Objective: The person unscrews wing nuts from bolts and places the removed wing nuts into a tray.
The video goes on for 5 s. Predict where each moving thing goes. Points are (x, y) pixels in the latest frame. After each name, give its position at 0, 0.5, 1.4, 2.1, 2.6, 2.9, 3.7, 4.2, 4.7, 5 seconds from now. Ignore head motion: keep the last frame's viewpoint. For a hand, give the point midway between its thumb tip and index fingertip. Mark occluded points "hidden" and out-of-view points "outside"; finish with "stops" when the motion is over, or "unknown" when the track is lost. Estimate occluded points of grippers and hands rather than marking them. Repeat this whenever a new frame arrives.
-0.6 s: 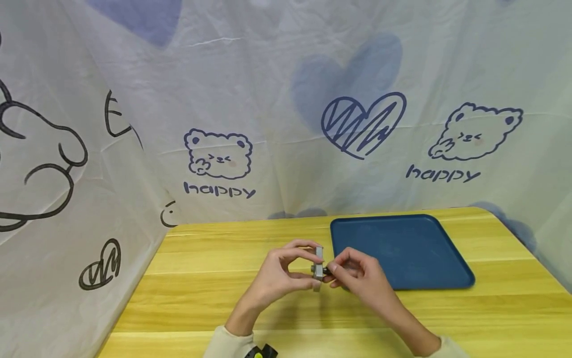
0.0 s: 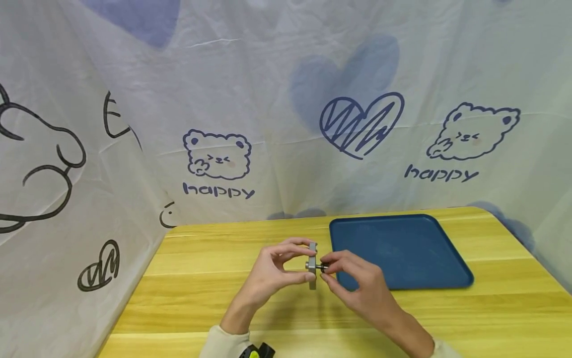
right hand: (320, 272) (319, 274) (325, 257) (323, 265) (319, 272) (319, 272) (325, 255) (322, 260) (323, 257) (325, 257)

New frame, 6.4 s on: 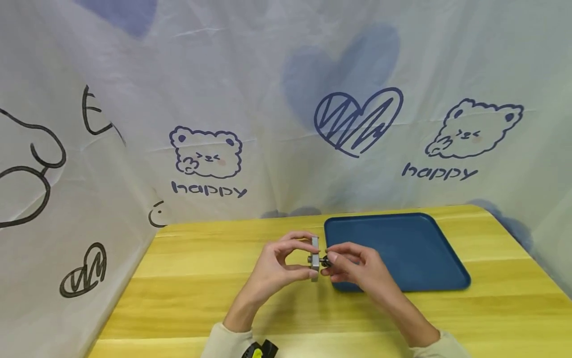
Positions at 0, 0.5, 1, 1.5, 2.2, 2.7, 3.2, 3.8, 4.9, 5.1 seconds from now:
right hand: (322, 249) (321, 256) (317, 258) (316, 263) (315, 263) (319, 255) (317, 259) (318, 262) (323, 250) (323, 249)

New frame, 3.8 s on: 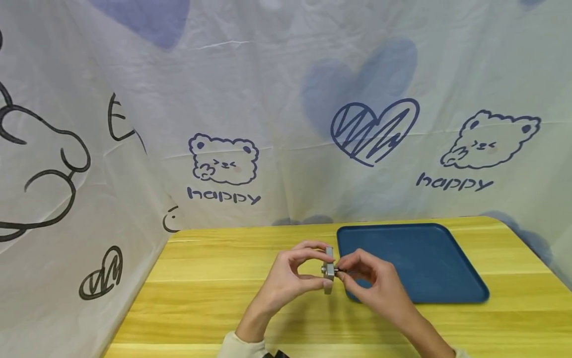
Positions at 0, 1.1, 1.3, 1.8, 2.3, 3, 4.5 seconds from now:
right hand: (335, 269) (340, 257) (339, 256) (335, 265) (336, 264) (335, 274) (334, 265)

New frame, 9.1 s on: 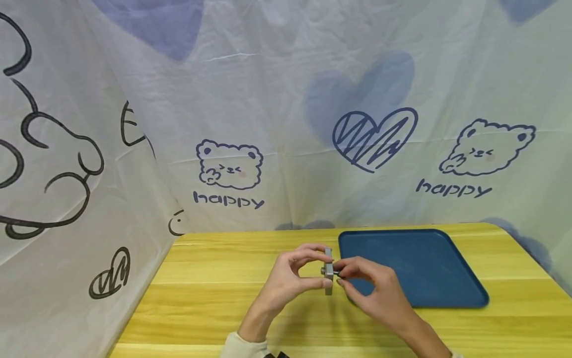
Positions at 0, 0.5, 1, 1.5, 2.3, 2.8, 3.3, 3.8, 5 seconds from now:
right hand: (334, 276) (338, 262) (337, 269) (338, 267) (336, 276) (335, 267) (339, 262) (339, 267) (338, 279)

